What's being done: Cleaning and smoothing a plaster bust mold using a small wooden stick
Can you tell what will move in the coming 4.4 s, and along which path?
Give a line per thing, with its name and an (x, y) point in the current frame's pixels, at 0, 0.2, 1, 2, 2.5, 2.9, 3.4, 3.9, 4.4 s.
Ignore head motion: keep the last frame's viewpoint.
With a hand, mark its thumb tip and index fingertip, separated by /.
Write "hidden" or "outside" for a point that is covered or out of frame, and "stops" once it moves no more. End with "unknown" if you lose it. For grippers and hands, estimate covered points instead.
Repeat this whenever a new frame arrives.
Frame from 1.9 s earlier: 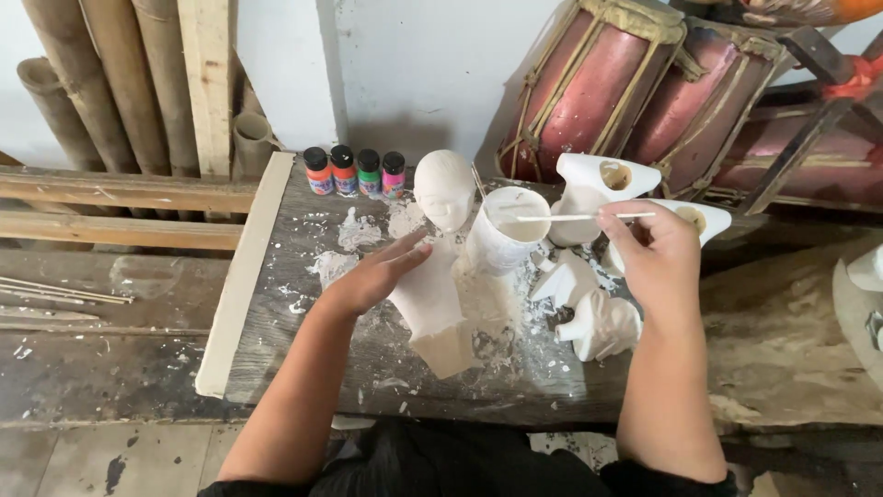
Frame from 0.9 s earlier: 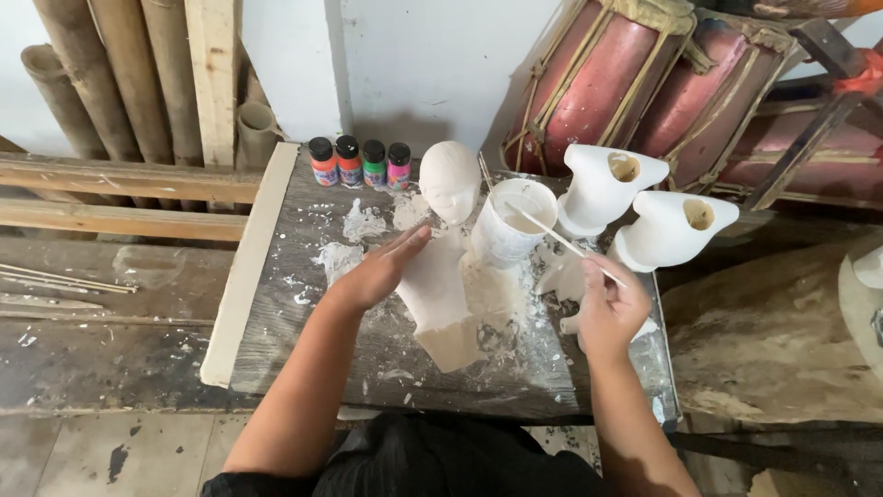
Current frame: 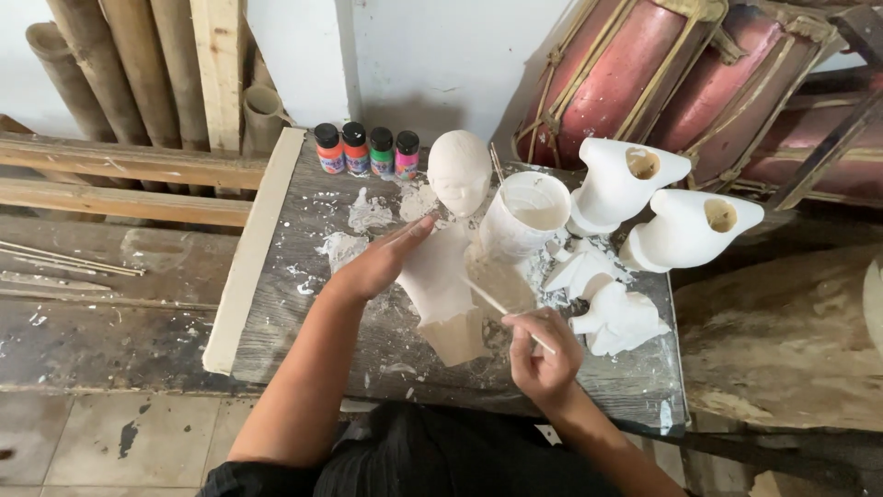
thin wooden stick brush: (509, 316) (485, 330) (496, 327) (505, 310) (510, 307) (509, 307) (492, 322) (484, 330) (495, 325)
left hand: (439, 214)/(440, 216) (428, 219)/(436, 214) (443, 215)/(441, 218) (462, 215)/(472, 234) (454, 218)/(467, 235) (452, 220)/(467, 236) (426, 225)/(454, 241) (421, 226)/(449, 236) (421, 229)/(447, 237)
right hand: (520, 326)/(505, 323) (496, 340)/(488, 340) (508, 342)/(496, 341) (516, 323)/(501, 318) (520, 319)/(506, 314) (519, 320)/(505, 315) (503, 337)/(494, 334) (500, 344)/(489, 340) (503, 337)/(492, 336)

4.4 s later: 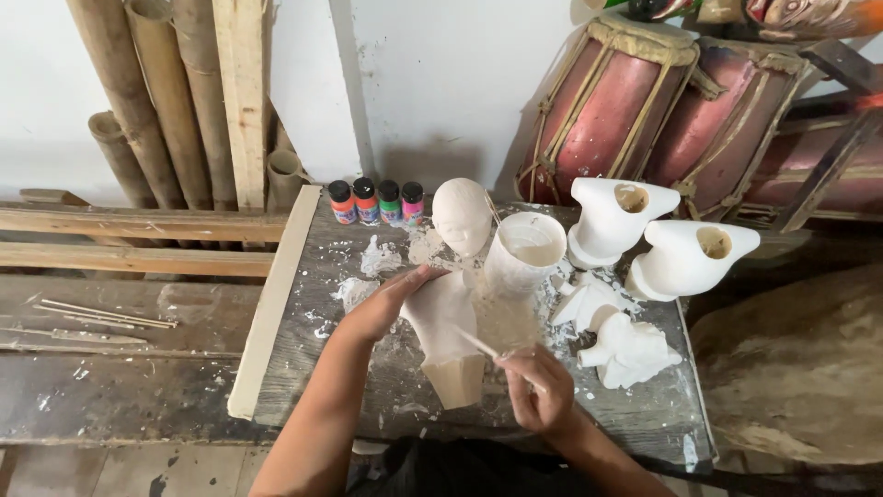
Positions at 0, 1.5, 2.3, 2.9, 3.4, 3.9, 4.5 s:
thin wooden stick brush: (499, 358) (511, 345) (502, 345) (514, 330) (511, 346) (517, 336) (516, 338)
left hand: (425, 269)/(451, 276) (444, 258)/(468, 271) (444, 255)/(472, 273) (445, 257)/(466, 276) stops
right hand: (509, 369)/(497, 368) (511, 347)/(506, 351) (495, 346)/(490, 350) (516, 332)/(508, 337) (508, 346)/(501, 350) (520, 338)/(508, 341) (516, 338)/(505, 341)

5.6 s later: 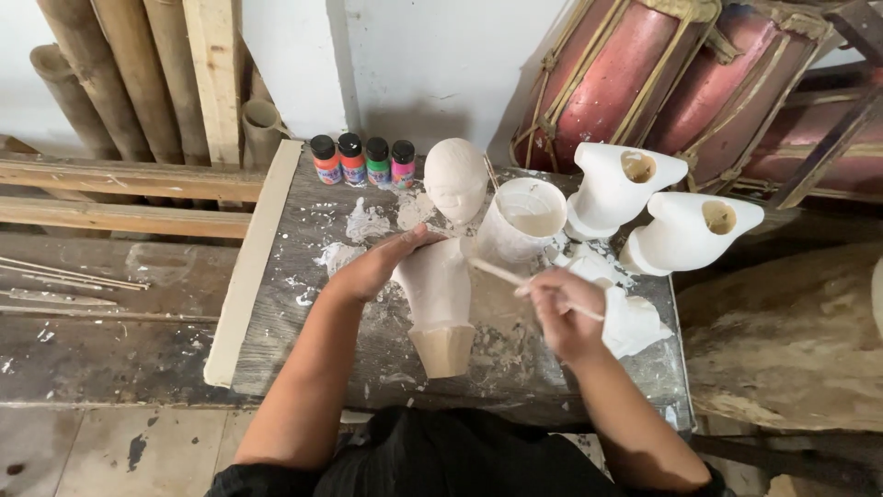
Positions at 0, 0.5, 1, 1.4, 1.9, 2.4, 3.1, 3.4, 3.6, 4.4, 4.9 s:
thin wooden stick brush: (535, 289) (532, 204) (539, 201) (635, 174) (566, 212) (594, 221) (513, 310) (522, 293) (513, 318) (516, 299) (500, 315)
right hand: (532, 288)/(527, 291) (526, 211)/(523, 216) (540, 208)/(531, 210) (637, 172)/(634, 169) (573, 221)/(559, 212) (605, 221)/(608, 216) (516, 313)/(507, 311) (526, 298)/(516, 296) (516, 320)/(505, 324) (518, 305)/(507, 303) (509, 319)/(496, 319)

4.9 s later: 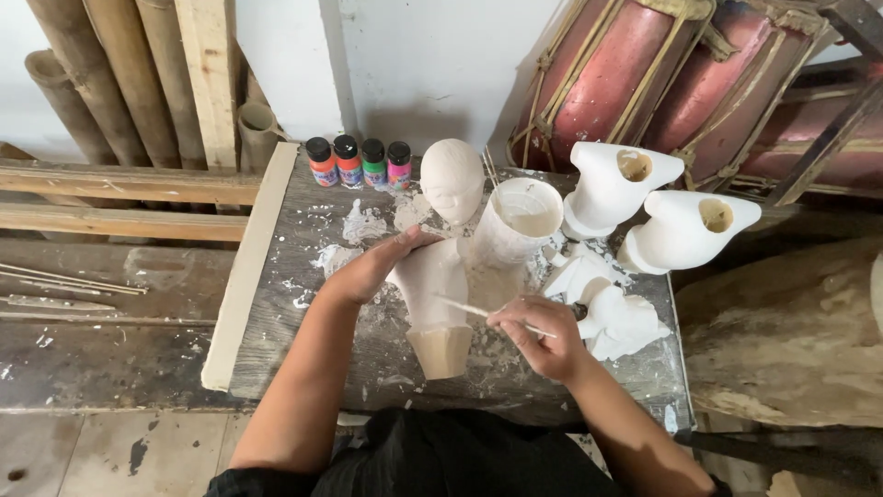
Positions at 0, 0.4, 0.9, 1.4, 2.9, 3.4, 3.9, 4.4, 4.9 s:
thin wooden stick brush: (497, 318) (506, 313) (512, 315) (518, 292) (519, 294) (582, 210) (537, 212) (544, 206) (545, 211)
left hand: (423, 226)/(454, 237) (421, 224)/(453, 240) (418, 227)/(450, 241) (416, 226)/(448, 240) (416, 224)/(448, 238) (409, 276)/(395, 228) (451, 384)/(450, 325) (414, 365)/(430, 307) (453, 335)/(395, 306)
right hand: (506, 321)/(493, 322) (513, 321)/(502, 319) (516, 317)/(504, 319) (527, 297)/(513, 296) (525, 297)/(512, 295) (604, 204)/(602, 207) (530, 219)/(559, 238) (549, 206)/(540, 199) (552, 210)/(544, 201)

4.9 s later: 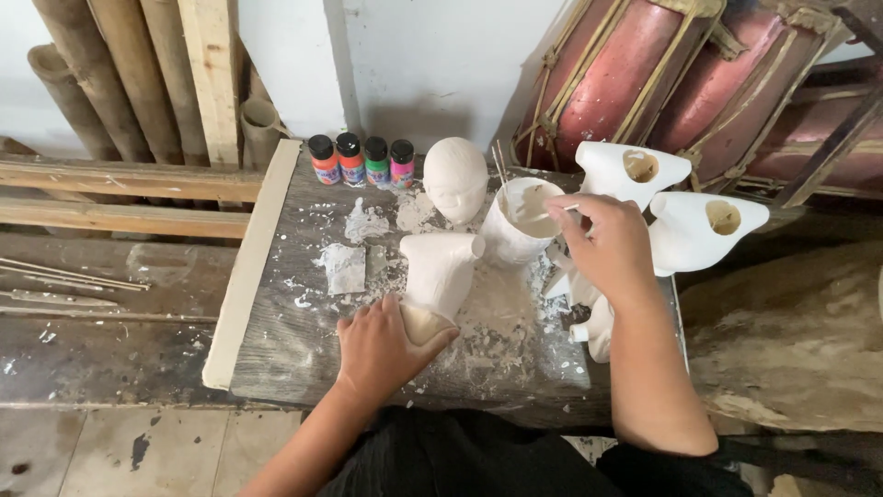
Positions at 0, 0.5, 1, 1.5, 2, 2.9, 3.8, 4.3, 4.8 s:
white-coated wooden puppet torso with bare base: (435, 290) (442, 278) (451, 252) (457, 247) (505, 287) stops
thin wooden stick brush: (549, 213) (551, 203) (566, 217) (582, 236) (582, 225) (604, 275) (547, 278) (521, 277) (554, 289)
left hand: (455, 336)/(397, 306) (435, 317)/(446, 313) (468, 316)/(433, 254) (468, 298)/(413, 258) (482, 336)/(462, 269) (480, 334)/(448, 274) stops
right hand: (557, 211)/(548, 203) (547, 210)/(546, 206) (563, 217)/(558, 207) (573, 239)/(568, 232) (598, 225)/(594, 229) (626, 280)/(605, 276) (547, 273)/(539, 285) (522, 275)/(515, 284) (558, 289)/(546, 298)

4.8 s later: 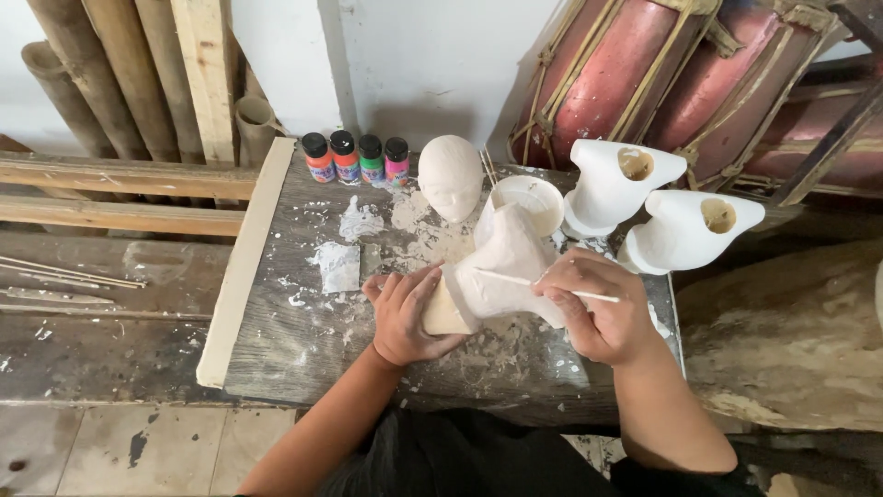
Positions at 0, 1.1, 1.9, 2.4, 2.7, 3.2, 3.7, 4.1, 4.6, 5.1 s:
thin wooden stick brush: (546, 286) (523, 285) (577, 305) (569, 325) (569, 313) (546, 319) (515, 293) (531, 284) (563, 262) (547, 303)
left hand: (474, 332)/(442, 267) (476, 334)/(445, 268) (470, 320)/(456, 278) (475, 328)/(452, 280) (473, 324)/(457, 285) (466, 323)/(465, 289) stops
right hand: (551, 286)/(539, 295) (524, 286)/(516, 288) (576, 308)/(564, 301) (572, 321)/(563, 316) (574, 317)/(564, 309) (552, 322)/(534, 321) (515, 289)/(507, 301) (526, 282)/(521, 289) (555, 254)/(548, 260) (546, 301)/(531, 309)

